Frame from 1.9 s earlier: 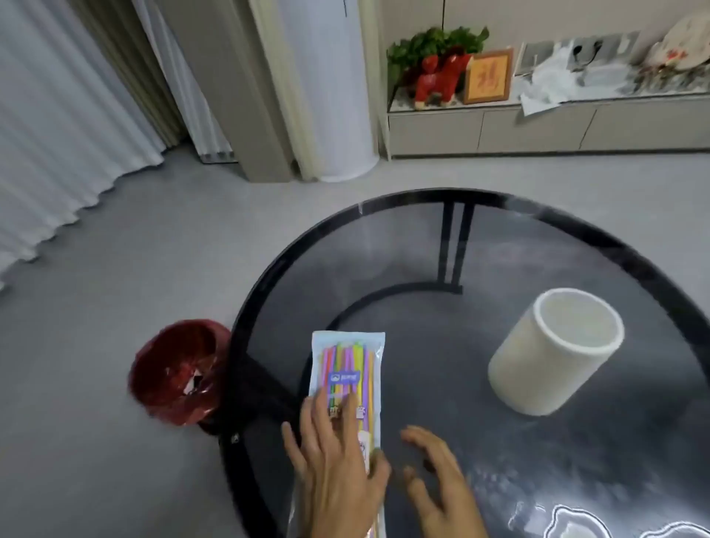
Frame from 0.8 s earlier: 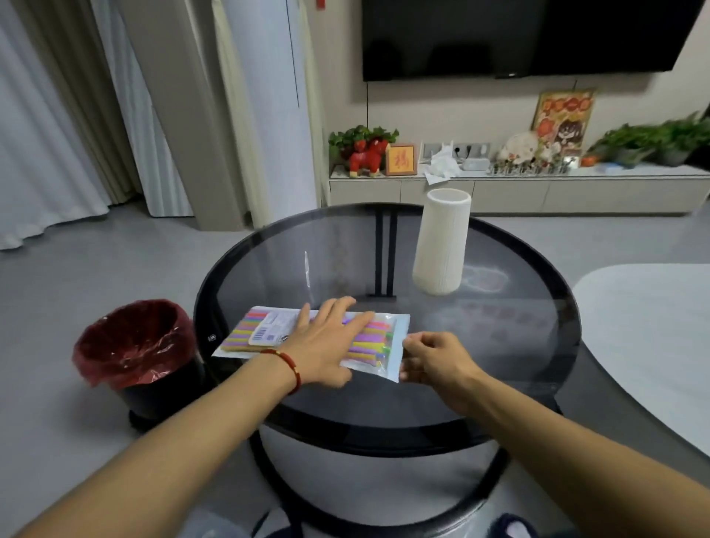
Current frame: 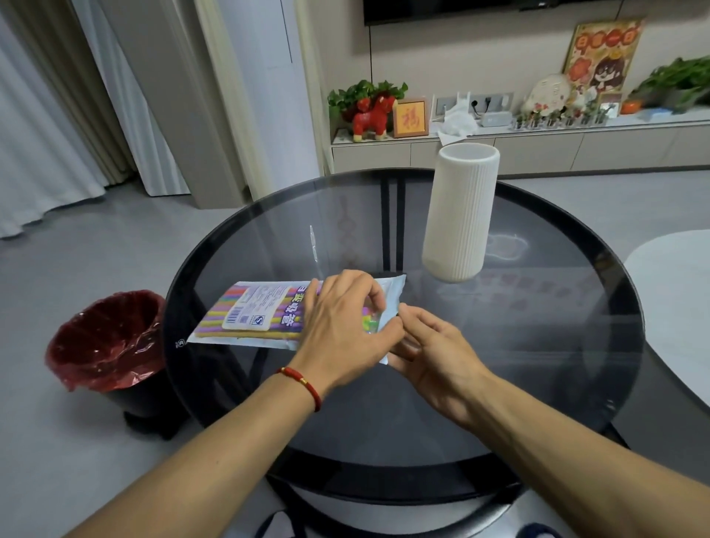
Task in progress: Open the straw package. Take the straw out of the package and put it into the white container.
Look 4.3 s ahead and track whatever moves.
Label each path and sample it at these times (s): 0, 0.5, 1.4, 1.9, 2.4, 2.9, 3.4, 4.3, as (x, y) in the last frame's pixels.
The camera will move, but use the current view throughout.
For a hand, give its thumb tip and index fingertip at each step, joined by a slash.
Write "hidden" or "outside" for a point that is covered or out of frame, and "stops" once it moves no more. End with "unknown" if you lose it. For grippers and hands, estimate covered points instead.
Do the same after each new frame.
plastic straw package: (297, 315) (297, 315) (304, 317) (311, 357) (308, 356) (297, 329) (302, 330) (256, 344)
bunch of red, green and purple straws: hidden hidden hidden hidden hidden hidden (327, 327) (414, 309)
left hand: (400, 314)/(380, 310) (393, 313)/(376, 317) (365, 307)/(359, 305) (375, 337)/(367, 343) (327, 403)/(376, 338) (352, 366)/(348, 325) (367, 368)/(358, 318) (384, 351)/(359, 288)
right hand: (393, 306)/(376, 310) (384, 313)/(368, 315) (397, 343)/(400, 350) (394, 320)/(398, 314) (377, 402)/(360, 369) (403, 325)/(414, 319) (401, 322)/(396, 320) (480, 293)/(477, 290)

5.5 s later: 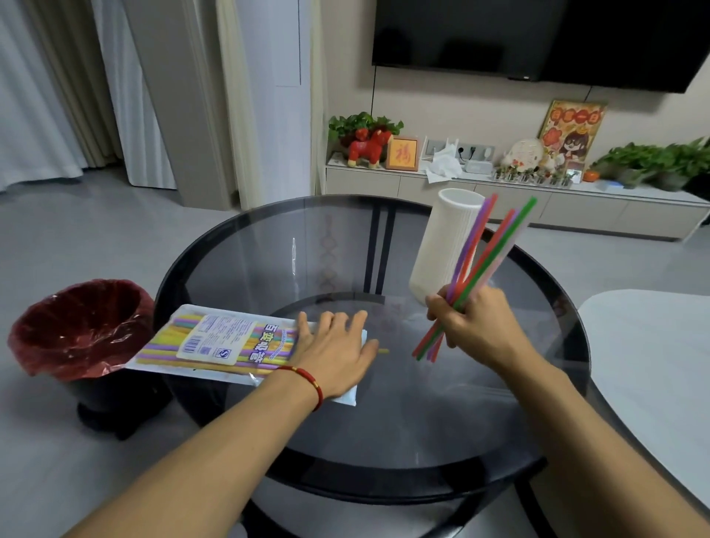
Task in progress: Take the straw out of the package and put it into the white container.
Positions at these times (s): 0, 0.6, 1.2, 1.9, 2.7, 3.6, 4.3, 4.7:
plastic straw package: (251, 348) (261, 349) (258, 347) (259, 347) (262, 286) (253, 342) (232, 351) (228, 355)
bunch of red, green and purple straws: (472, 280) (523, 274) (559, 145) (461, 223) stops
bunch of yellow and purple straws: hidden hidden hidden hidden hidden (300, 344) (364, 330) (396, 323)
left hand: (372, 337)/(362, 312) (377, 306)/(375, 292) (381, 304)/(378, 286) (388, 392)/(366, 307) (316, 341)/(388, 294) (378, 355)/(383, 324) (368, 329)/(358, 332) (367, 331)/(357, 335)
right hand: (434, 293)/(436, 315) (474, 268)/(461, 281) (495, 172)/(490, 186) (489, 250)/(496, 230) (384, 330)/(356, 342) (382, 343)/(382, 340) (423, 300)/(418, 316) (436, 296)/(441, 309)

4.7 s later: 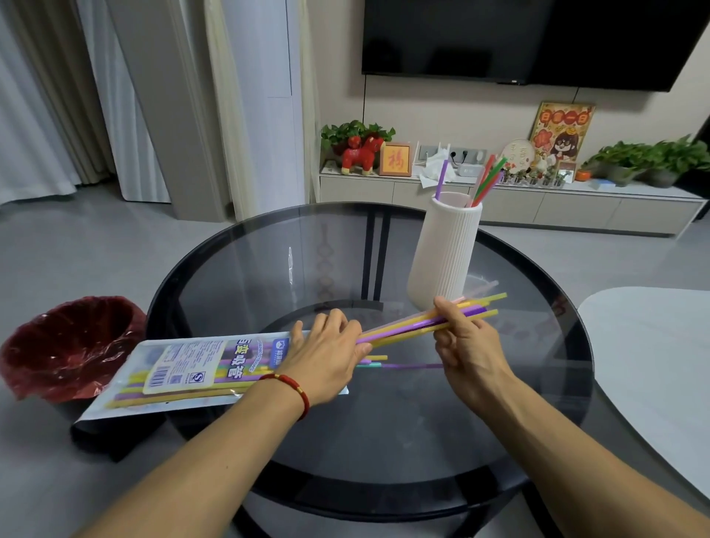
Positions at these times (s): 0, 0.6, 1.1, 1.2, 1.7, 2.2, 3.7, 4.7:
plastic straw package: (222, 371) (229, 367) (241, 368) (240, 367) (256, 357) (255, 356) (256, 354) (277, 361)
bunch of yellow and purple straws: (394, 331) (461, 317) (494, 247) (469, 270) (501, 286) (597, 245) (455, 222) (455, 222)
left hand: (365, 340)/(355, 345) (378, 357)/(365, 357) (392, 373)/(382, 369) (390, 373)/(382, 369) (396, 361)/(396, 357) (396, 325)/(396, 307) (399, 354)/(386, 311) (379, 411)/(384, 320)
right hand: (433, 302)/(439, 315) (443, 308)/(430, 324) (472, 263)/(475, 283) (454, 290)/(464, 306) (465, 300)/(461, 320) (528, 228)/(508, 244) (490, 160)/(488, 145) (402, 343)/(401, 347)

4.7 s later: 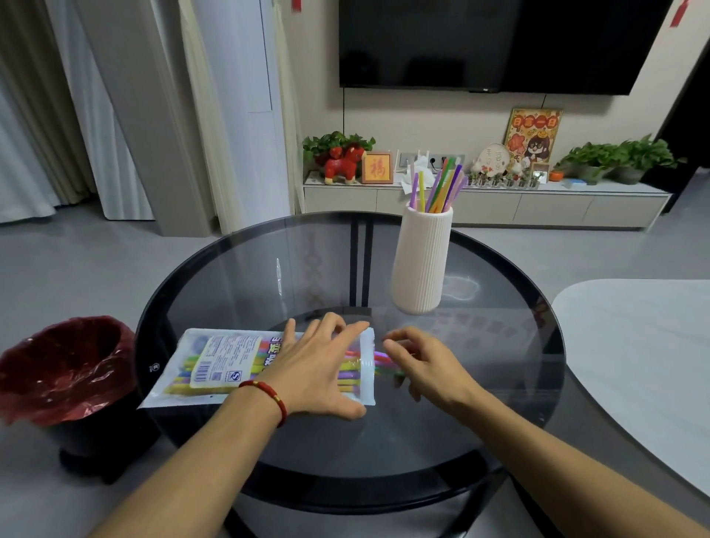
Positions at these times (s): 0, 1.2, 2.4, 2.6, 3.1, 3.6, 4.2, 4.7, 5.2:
plastic straw package: (266, 366) (234, 372) (222, 383) stops
bunch of purple, orange and teal straws: (305, 361) (362, 345) (460, 263) (440, 289) (452, 272) (482, 260) (505, 147) (442, 187) (430, 219)
left hand: (366, 408)/(368, 322) (363, 350)/(362, 347) (381, 375)/(360, 373) (377, 376)/(360, 368) (399, 349)/(395, 334) (376, 333)/(356, 301) (363, 325)/(349, 295) (360, 323)/(345, 299) (365, 327)/(351, 298)
right hand: (386, 343)/(385, 347) (450, 297)/(409, 326) (447, 265)/(447, 281) (426, 288)/(433, 303) (399, 289)/(400, 317) (456, 258)/(453, 267) (473, 164)/(469, 175) (428, 176)/(461, 157) (431, 176)/(440, 134)

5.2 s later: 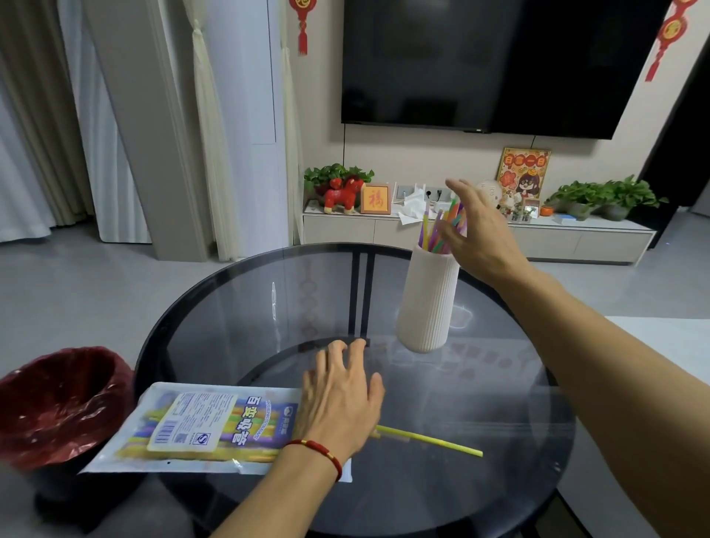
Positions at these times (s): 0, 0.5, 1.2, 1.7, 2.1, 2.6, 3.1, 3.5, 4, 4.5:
plastic straw package: (227, 429) (235, 431) (267, 380) (260, 422) (290, 419) (275, 413) (254, 411) (257, 414) (248, 413) (246, 411)
bunch of orange, yellow and pink straws: hidden (339, 425) (311, 389) (314, 403) (322, 409) (340, 402) (433, 391) (470, 351) (477, 317) (575, 206)
left hand: (376, 370)/(361, 338) (341, 497)/(340, 374) (354, 452)/(382, 355) (353, 461)/(363, 359) (373, 462)/(391, 362) (328, 434)/(354, 360) (388, 403)/(377, 396) (418, 405)/(407, 397) (373, 381)/(370, 360) (382, 355)/(375, 336)
right hand: (442, 219)/(451, 181) (437, 462)/(440, 446) (384, 389)/(384, 411) (404, 398)/(400, 410) (389, 401)/(389, 409) (423, 395)/(420, 399) (480, 372)/(467, 367) (435, 356)/(429, 372) (449, 321)/(446, 337) (532, 204)/(514, 215)

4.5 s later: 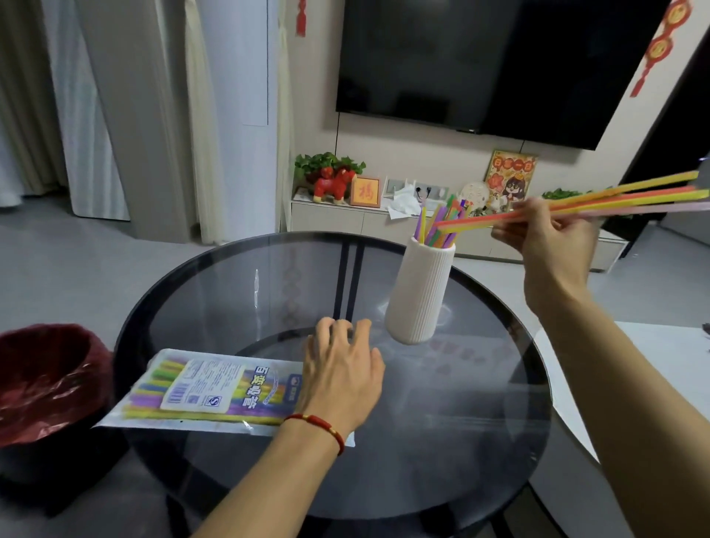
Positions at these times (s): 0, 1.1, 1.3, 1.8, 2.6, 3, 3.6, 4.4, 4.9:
plastic straw package: (233, 394) (233, 394) (233, 394) (243, 398) (257, 373) (236, 385) (226, 393) (213, 401) (210, 402)
bunch of orange, yellow and pink straws: (571, 207) (428, 246) hidden hidden hidden hidden hidden hidden hidden
bunch of yellow and blue straws: hidden hidden hidden hidden (295, 387) (324, 376) (364, 381) (439, 343) (439, 321)
left hand: (374, 343)/(368, 325) (366, 342)/(359, 317) (363, 352)/(355, 324) (321, 449)/(333, 357) (310, 416)/(362, 342) (283, 414)/(341, 339) (370, 394)/(352, 374) (363, 397)/(352, 377) (355, 403)/(344, 385)
right hand: (529, 203)/(512, 213) (422, 207)/(429, 187) (422, 205)/(424, 181) (381, 379)/(374, 384) (372, 385)/(363, 399) (403, 367)/(397, 362) (430, 370)/(423, 362) (412, 335)/(402, 358) (416, 328)/(431, 347)

